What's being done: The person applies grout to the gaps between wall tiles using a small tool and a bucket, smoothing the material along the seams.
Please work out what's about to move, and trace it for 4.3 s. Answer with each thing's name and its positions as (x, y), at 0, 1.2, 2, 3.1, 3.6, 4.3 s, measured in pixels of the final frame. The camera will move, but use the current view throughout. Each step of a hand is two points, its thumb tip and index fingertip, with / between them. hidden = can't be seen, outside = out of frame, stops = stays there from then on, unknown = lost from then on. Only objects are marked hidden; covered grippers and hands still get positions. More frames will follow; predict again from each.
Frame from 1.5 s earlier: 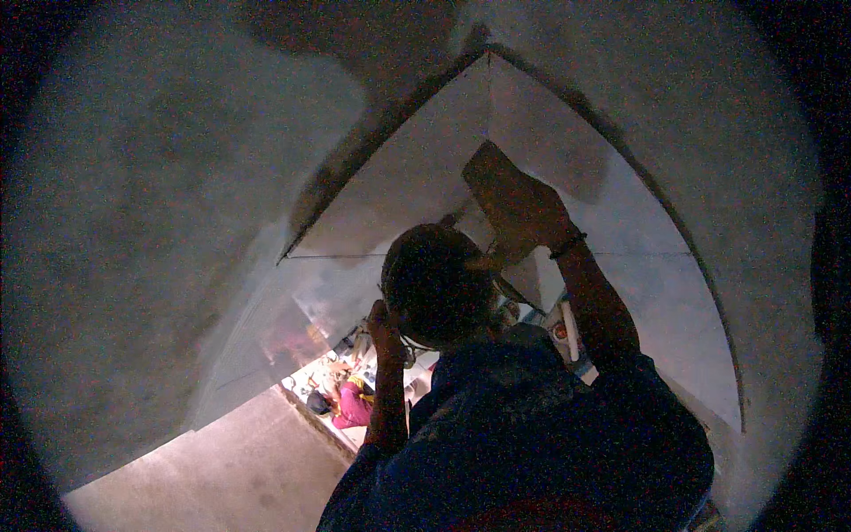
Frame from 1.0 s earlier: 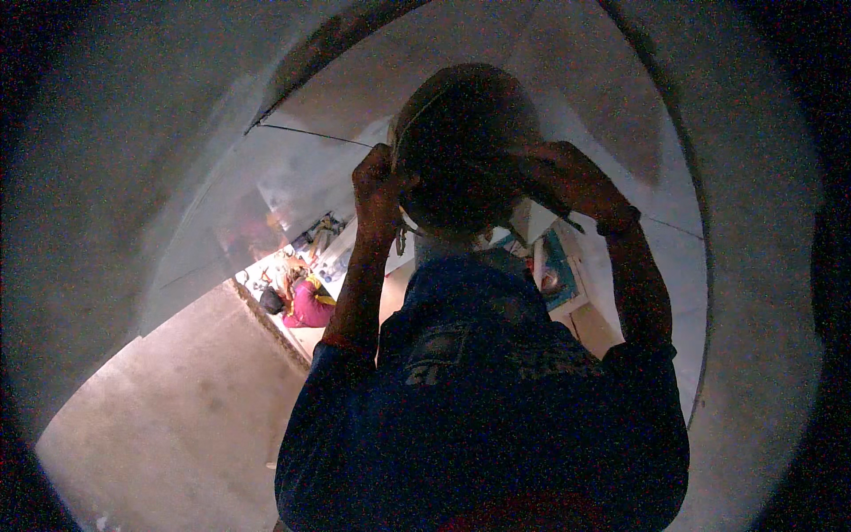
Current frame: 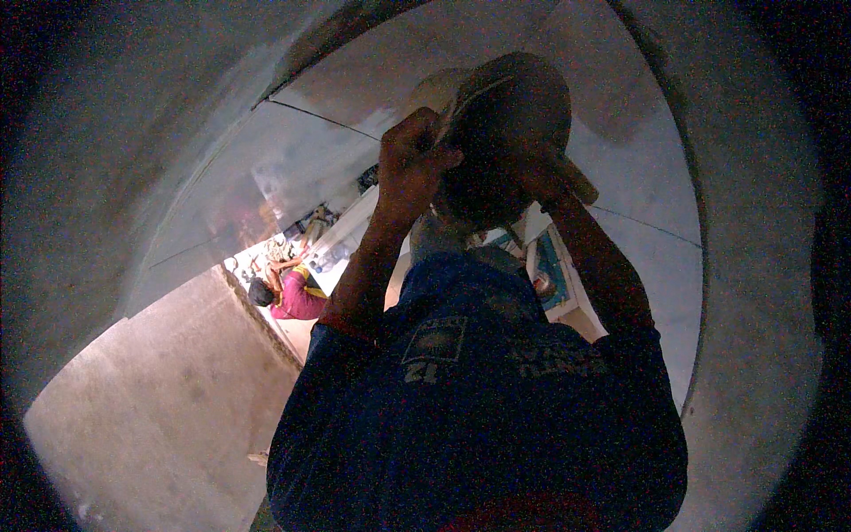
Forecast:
dark mortar bucket: (500, 140) (451, 143) (431, 176) (441, 173) (439, 171) (448, 174)
small wooden-handled trowel: (574, 181) (522, 150) (484, 168) (490, 167) (490, 163) (495, 172)
left hand: (457, 159)/(438, 144) (410, 163)/(402, 154) (406, 197)/(391, 199) (414, 192)/(403, 189) (409, 192)/(401, 186) (421, 191)/(411, 189)

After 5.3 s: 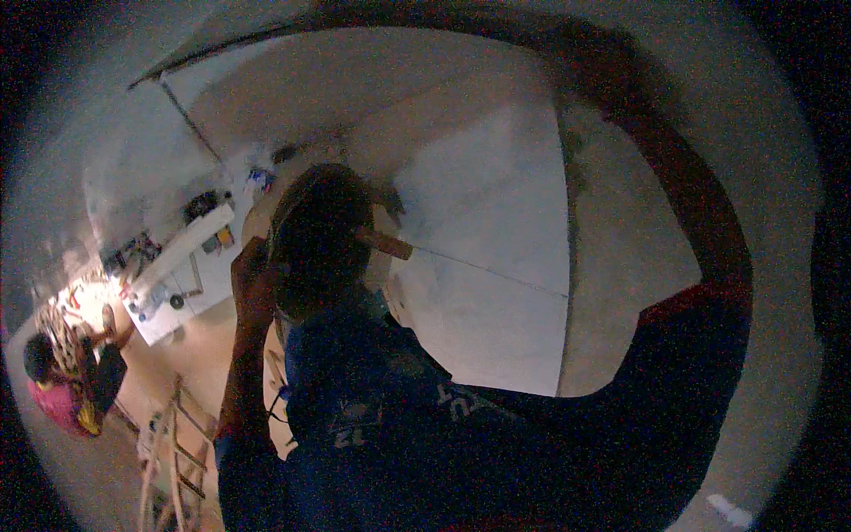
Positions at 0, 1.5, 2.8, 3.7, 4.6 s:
dark mortar bucket: (320, 242) (332, 279) (337, 276) (335, 272) (345, 265)
flat rectangular plastering trowel: (585, 56) (530, 98) (522, 110) (524, 85) (547, 187)
small wooden-handled trowel: (383, 243) (404, 286) (408, 282) (405, 283) (415, 267)
left hand: (286, 262)/(268, 263) (281, 302)/(265, 295) (285, 301)/(271, 291) (283, 292)/(273, 285) (299, 285)/(286, 284)
right hand: (563, 58)/(570, 44) (544, 110)/(555, 95) (527, 124)/(542, 110) (529, 84)/(539, 75) (532, 207)/(555, 189)

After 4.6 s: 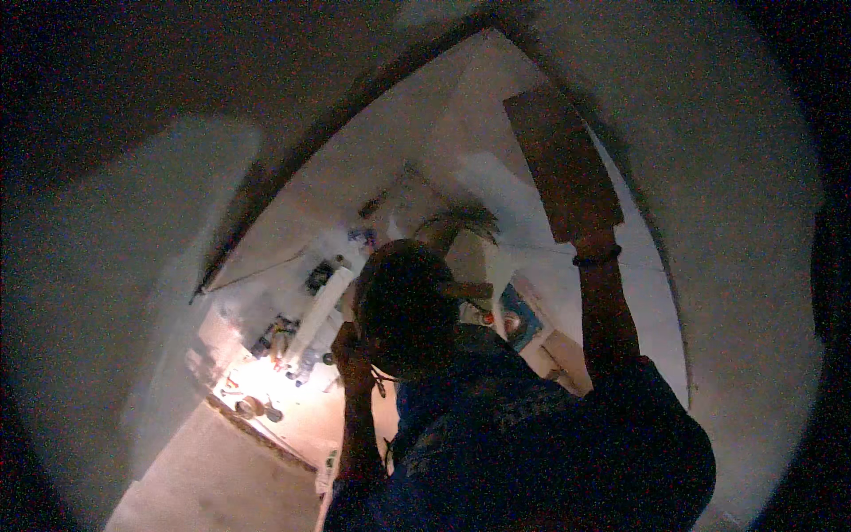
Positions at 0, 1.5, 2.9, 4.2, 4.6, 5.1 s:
dark mortar bucket: (407, 309) (399, 315) (421, 326) (375, 351) (382, 343) (382, 342)
flat rectangular plastering trowel: (561, 162) (508, 9) (593, 97) (260, 260) (289, 270) (315, 276)
small wooden-handled trowel: (465, 290) (446, 291) (474, 313) (403, 320) (423, 311) (427, 315)
left hand: (376, 335)/(366, 337) (380, 345)/(369, 346) (396, 355)/(381, 357) (361, 380)/(354, 383) (365, 372)/(358, 375) (369, 365)/(360, 368)
right hand: (554, 190)/(570, 160) (499, 23)/outside (603, 92)/(592, 51) (276, 273)/(247, 244) (307, 288)/(274, 250) (282, 268)/(260, 249)

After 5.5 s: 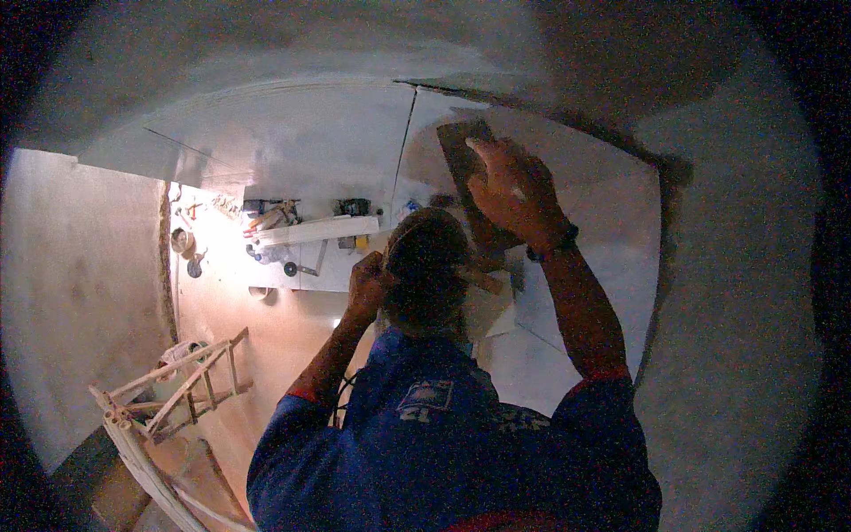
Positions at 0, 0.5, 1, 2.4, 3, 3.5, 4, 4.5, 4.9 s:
dark mortar bucket: (425, 270) (429, 262) (424, 263) (432, 259) (430, 261) (427, 257) (413, 264) (405, 256) (408, 258)
flat rectangular plastering trowel: (476, 180) (535, 127) (614, 211) (644, 199) (639, 207) (632, 170) (442, 123) (504, 168) (491, 116)
small wooden-handled trowel: (479, 281) (486, 272) (480, 273) (493, 272) (493, 271) (487, 267) (465, 259) (444, 251) (470, 260)
left hand: (393, 276)/(384, 274) (394, 268)/(383, 267) (392, 269)/(382, 266) (388, 261)/(383, 255) (384, 265)/(381, 256) (382, 265)/(377, 257) (381, 262)/(375, 258) (369, 265)/(358, 263) (369, 269)/(362, 265)
right hand: (482, 168)/(477, 134) (542, 129)/(521, 110) (617, 199)/(613, 176) (656, 204)/(659, 190) (659, 222)/(651, 207) (657, 169)/(650, 153) (467, 116)/(470, 101) (533, 156)/(517, 137) (489, 135)/(514, 110)

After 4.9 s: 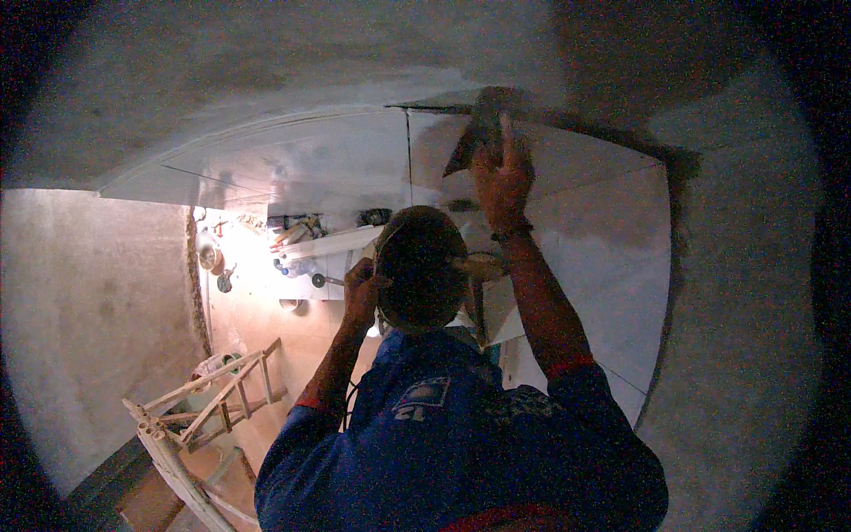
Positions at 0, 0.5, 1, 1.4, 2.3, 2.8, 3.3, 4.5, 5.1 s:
dark mortar bucket: (420, 269) (426, 270) (428, 269) (429, 265) (425, 265) (412, 256) (423, 241) (445, 266) (401, 237)
flat rectangular plastering trowel: (481, 133) (477, 178) (490, 172) (466, 158) (543, 186) (509, 243) (458, 258) (453, 273) (482, 258)
small wooden-handled trowel: (477, 267) (484, 273) (481, 273) (482, 266) (478, 268) (480, 255) (516, 238) hidden hidden
left hand: (385, 281)/(379, 278) (394, 282)/(384, 279) (396, 277)/(388, 274) (398, 274)/(393, 271) (391, 275)/(382, 271) (362, 277)/(358, 270) (375, 265)/(368, 259) (403, 275)/(395, 265) (362, 257)/(356, 247)
right hand: (482, 151)/(502, 124) (477, 179)/(491, 143) (483, 155)/(487, 136) (492, 169)/(463, 142) (558, 172)/(550, 156) (501, 217)/(494, 186) (456, 242)/(455, 225) (451, 255)/(444, 244) (496, 241)/(481, 228)

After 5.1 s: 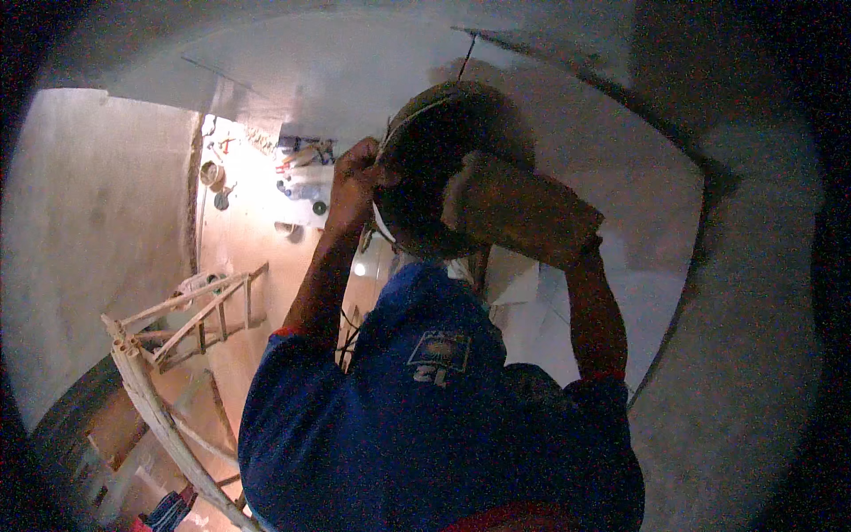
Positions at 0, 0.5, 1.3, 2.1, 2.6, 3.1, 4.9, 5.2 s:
dark mortar bucket: (445, 162) (454, 144) (426, 165) (423, 175) (479, 249) (502, 260) (460, 224) (442, 208)
flat rectangular plastering trowel: (521, 209) (565, 148) (483, 70) (499, 98) (543, 174) (626, 251) (558, 128) (511, 68)
small wooden-handled trowel: hidden hidden hidden (476, 168) (539, 252) (555, 276) (493, 278) (478, 255)
left hand: (396, 174)/(391, 162) (395, 154)/(382, 154) (378, 180)/(370, 178) (380, 193)/(375, 187) (451, 251)/(443, 246) (474, 260)/(464, 255) (434, 205)/(433, 191) (408, 193)/(410, 180)
right hand: (542, 195)/(527, 178) (582, 162)/(569, 141) (469, 94)/(489, 56) (490, 115)/(502, 78) (551, 167)/(563, 122) (640, 251)/(655, 221) (543, 161)/(581, 121) (520, 97)/(539, 57)

